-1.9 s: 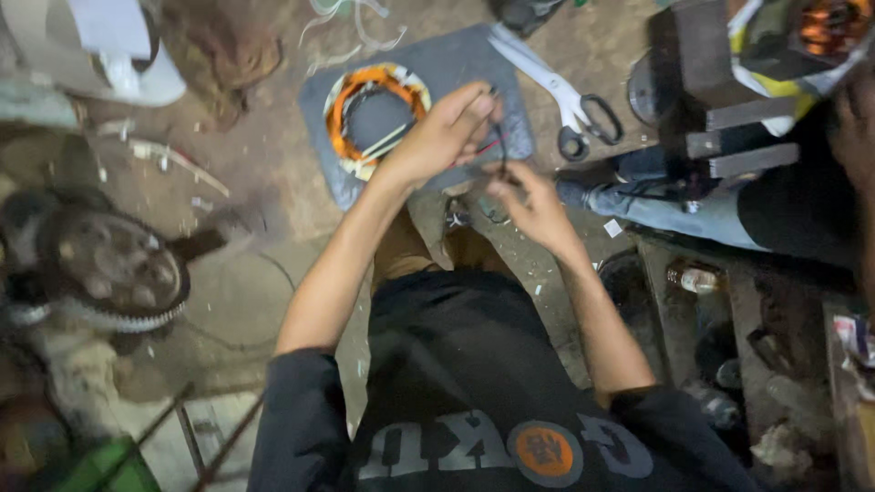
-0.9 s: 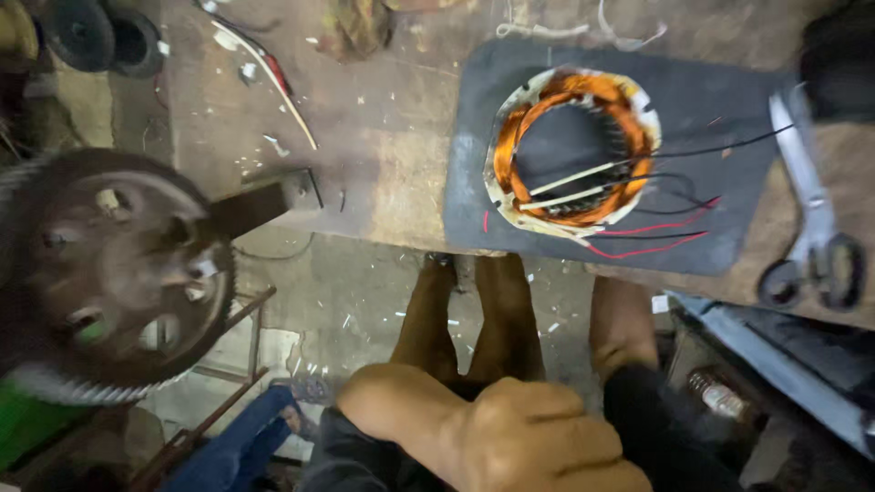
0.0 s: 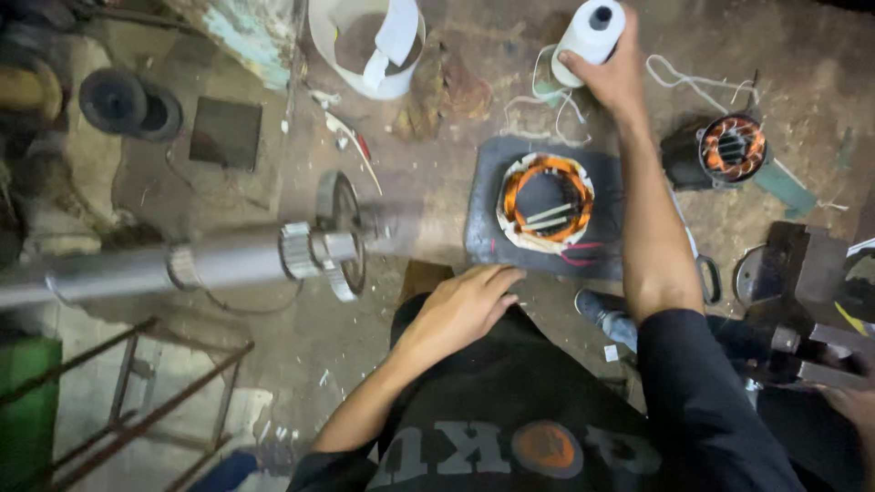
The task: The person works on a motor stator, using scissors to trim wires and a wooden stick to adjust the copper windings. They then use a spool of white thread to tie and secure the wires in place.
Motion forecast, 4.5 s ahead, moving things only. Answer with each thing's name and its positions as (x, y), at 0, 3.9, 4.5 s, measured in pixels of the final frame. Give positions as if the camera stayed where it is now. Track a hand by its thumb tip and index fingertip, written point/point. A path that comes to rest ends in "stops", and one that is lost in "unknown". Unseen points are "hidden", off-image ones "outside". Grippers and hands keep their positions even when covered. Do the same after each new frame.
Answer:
spool of white thread: (589, 41) (393, 345) (403, 341)
long length of white thread: hidden (242, 353) (380, 338)
left hand: (524, 310)/(527, 276) (122, 392)/(88, 341) (307, 334)/(324, 323)
right hand: (560, 61)/outside (468, 356)/(453, 315) (468, 348)/(472, 295)

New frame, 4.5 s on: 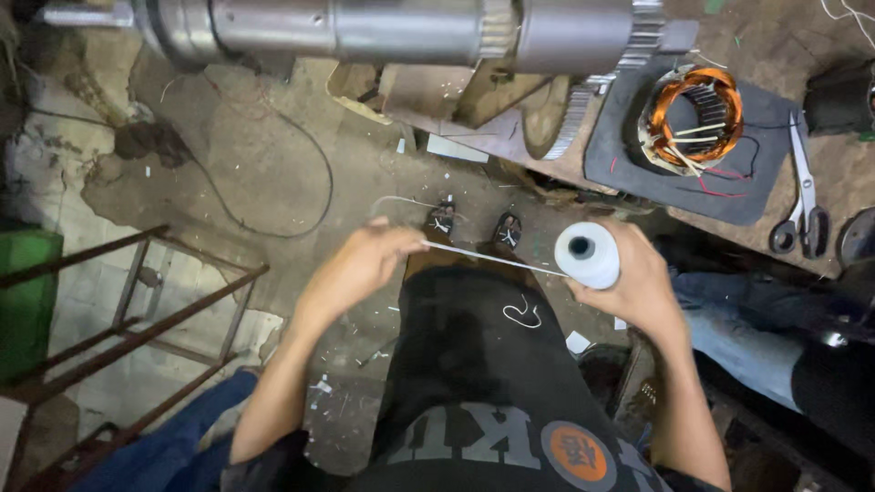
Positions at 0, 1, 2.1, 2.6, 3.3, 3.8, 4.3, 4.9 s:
black-handled scissors: (805, 191) (805, 191) (810, 157) (747, 44) outside (819, 82) (851, 59) outside
spool of white thread: (588, 254) outside outside stops
long length of white thread: (479, 256) (652, 119) (626, 78) outside (651, 75) (622, 107) (478, 174) hidden
left hand: (396, 240)/(417, 231) outside outside outside outside (657, 174)/(655, 164) (492, 227)/(493, 222) (533, 215)/(527, 208)
right hand: (571, 278)/(589, 222) outside (793, 203)/(806, 181) (769, 87)/(681, 123) (717, 91)/(694, 57) (789, 155)/(808, 105) (818, 136)/(850, 102) outside

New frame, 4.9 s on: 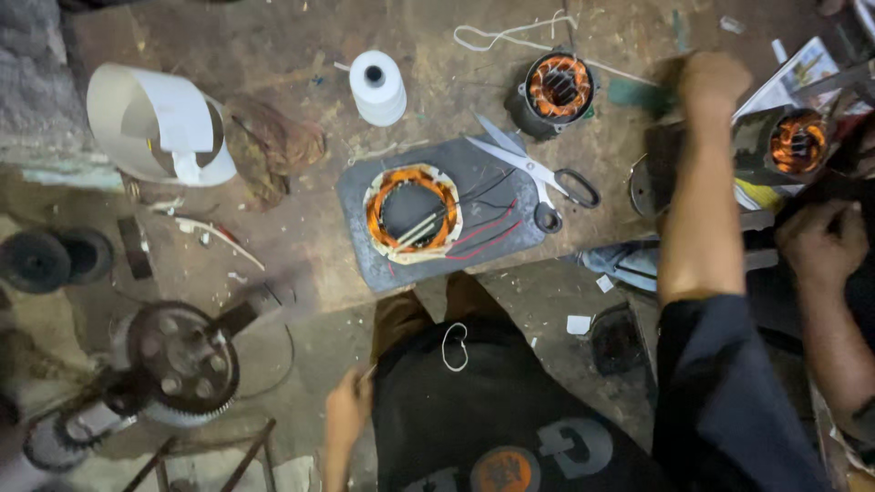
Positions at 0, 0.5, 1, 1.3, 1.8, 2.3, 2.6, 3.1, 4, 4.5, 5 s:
long length of white thread: hidden hidden (338, 390) (372, 355) (319, 355) (319, 340) (352, 350) (305, 368) (250, 388) (294, 382) (396, 321)
looped piece of white string: (520, 41) (520, 41) (496, 143) (461, 296) (347, 408) (325, 417) (334, 400) (276, 421) (121, 416) hidden hidden
thin copper wire needle: hidden hidden hidden (427, 446) (449, 389) (438, 402) (411, 412) (469, 383) (432, 367) (413, 358) (448, 349)
left hand: (376, 374)/(373, 366) (378, 312)/(377, 305) (352, 408)/(324, 381) (447, 440)/(443, 387) (308, 398)/(333, 392) (312, 404)/(346, 425) (347, 369)/(364, 408) (283, 397)/(315, 429) (151, 417)/(140, 418) (369, 379)/(368, 358) (445, 347)/(453, 337)
right hand: (696, 62)/(697, 64) (670, 54)/(697, 41) (689, 172)/(698, 131) (463, 420)/(440, 399) (467, 389)/(476, 393) (481, 383)/(492, 421) (480, 377)/(486, 417) (523, 321)/(524, 346) (482, 327)/(480, 334) (475, 333)/(481, 339) (491, 324)/(491, 318)

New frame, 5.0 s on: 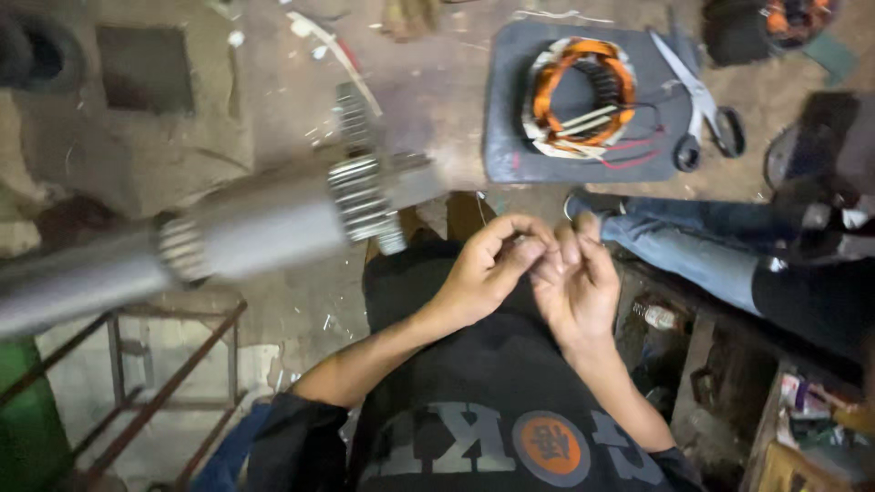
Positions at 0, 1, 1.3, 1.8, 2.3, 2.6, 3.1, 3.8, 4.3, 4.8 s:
long length of white thread: (484, 208) (558, 226) (556, 225) (548, 217) (541, 222) (540, 218) (537, 223) (546, 208) stops
thin copper wire needle: (554, 249) (558, 230) (561, 227) (554, 221) (546, 223) (542, 220) (539, 228) (549, 208) stops
left hand: (540, 247)/(547, 239) (540, 233)/(550, 212) (539, 232)/(547, 213) (534, 229)/(536, 209) (534, 225)/(536, 204) (530, 223)/(534, 199) (531, 220)/(533, 196) (533, 217)/(533, 196) (532, 214)/(533, 195) (527, 211)/(527, 200)
right hand: (587, 235)/(587, 229) (578, 232)/(559, 240) (560, 229)/(575, 219) (552, 232)/(561, 227) (553, 227)/(568, 219) (548, 229)/(542, 229) (539, 231)/(552, 222) (550, 212)/(568, 204) (548, 223)/(566, 215) (546, 222)/(568, 208)

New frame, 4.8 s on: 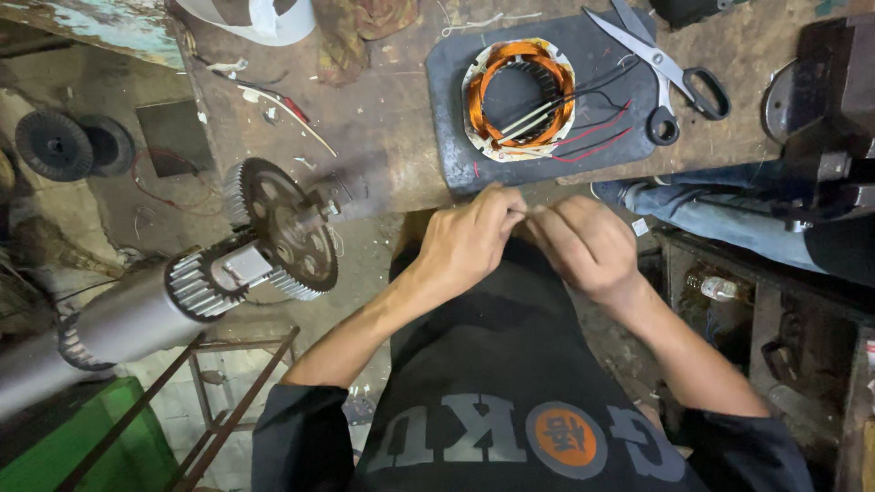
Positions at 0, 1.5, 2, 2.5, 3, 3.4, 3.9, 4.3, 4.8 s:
long length of white thread: (528, 213) (536, 215) (534, 226) (457, 251) (414, 288) (250, 391) (280, 400) (271, 393) (272, 392)
thin copper wire needle: (532, 213) (542, 216) (540, 226) hidden hidden hidden hidden (283, 374) (281, 367)
left hand: (516, 215)/(513, 203) (525, 220)/(521, 203) (520, 223)/(515, 208) (416, 261)/(433, 251) (246, 396)/(258, 378) (254, 411)/(261, 396) (246, 422)/(250, 408) (264, 418)/(259, 407) (266, 412)/(265, 408)
right hand: (534, 225)/(551, 210) (552, 224)/(550, 219) (569, 219)/(566, 218) (477, 296)/(465, 250) (414, 287)/(404, 274) (255, 387)/(245, 386) (287, 399)/(273, 397) (279, 378)/(283, 375) (276, 373)/(280, 370)

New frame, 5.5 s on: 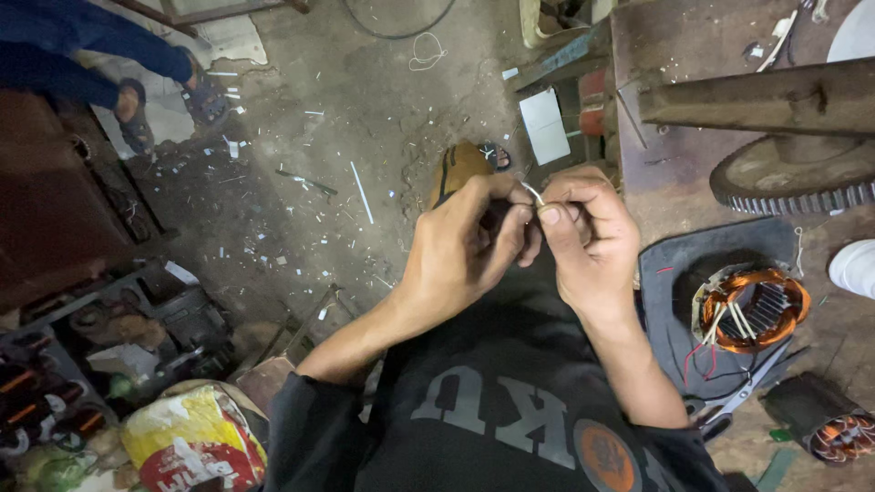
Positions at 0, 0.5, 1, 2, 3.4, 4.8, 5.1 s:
long length of white thread: (533, 194) (557, 199) (559, 186) (593, 215) (577, 175) (583, 155) (617, 211)
thin copper wire needle: (571, 208) (605, 214) (609, 222) (619, 237) (591, 192) (589, 192) (617, 229)
left hand: (526, 211)/(519, 193) (551, 229)/(544, 198) (559, 215)/(542, 187) (576, 231)/(574, 221) (566, 193)/(558, 170) (562, 190)/(576, 170) (595, 189)/(607, 191)
right hand: (548, 210)/(549, 204) (562, 211)/(572, 209) (565, 213)/(581, 202) (591, 232)/(602, 231) (589, 198)/(599, 185) (587, 193)/(604, 176) (606, 219)/(616, 210)

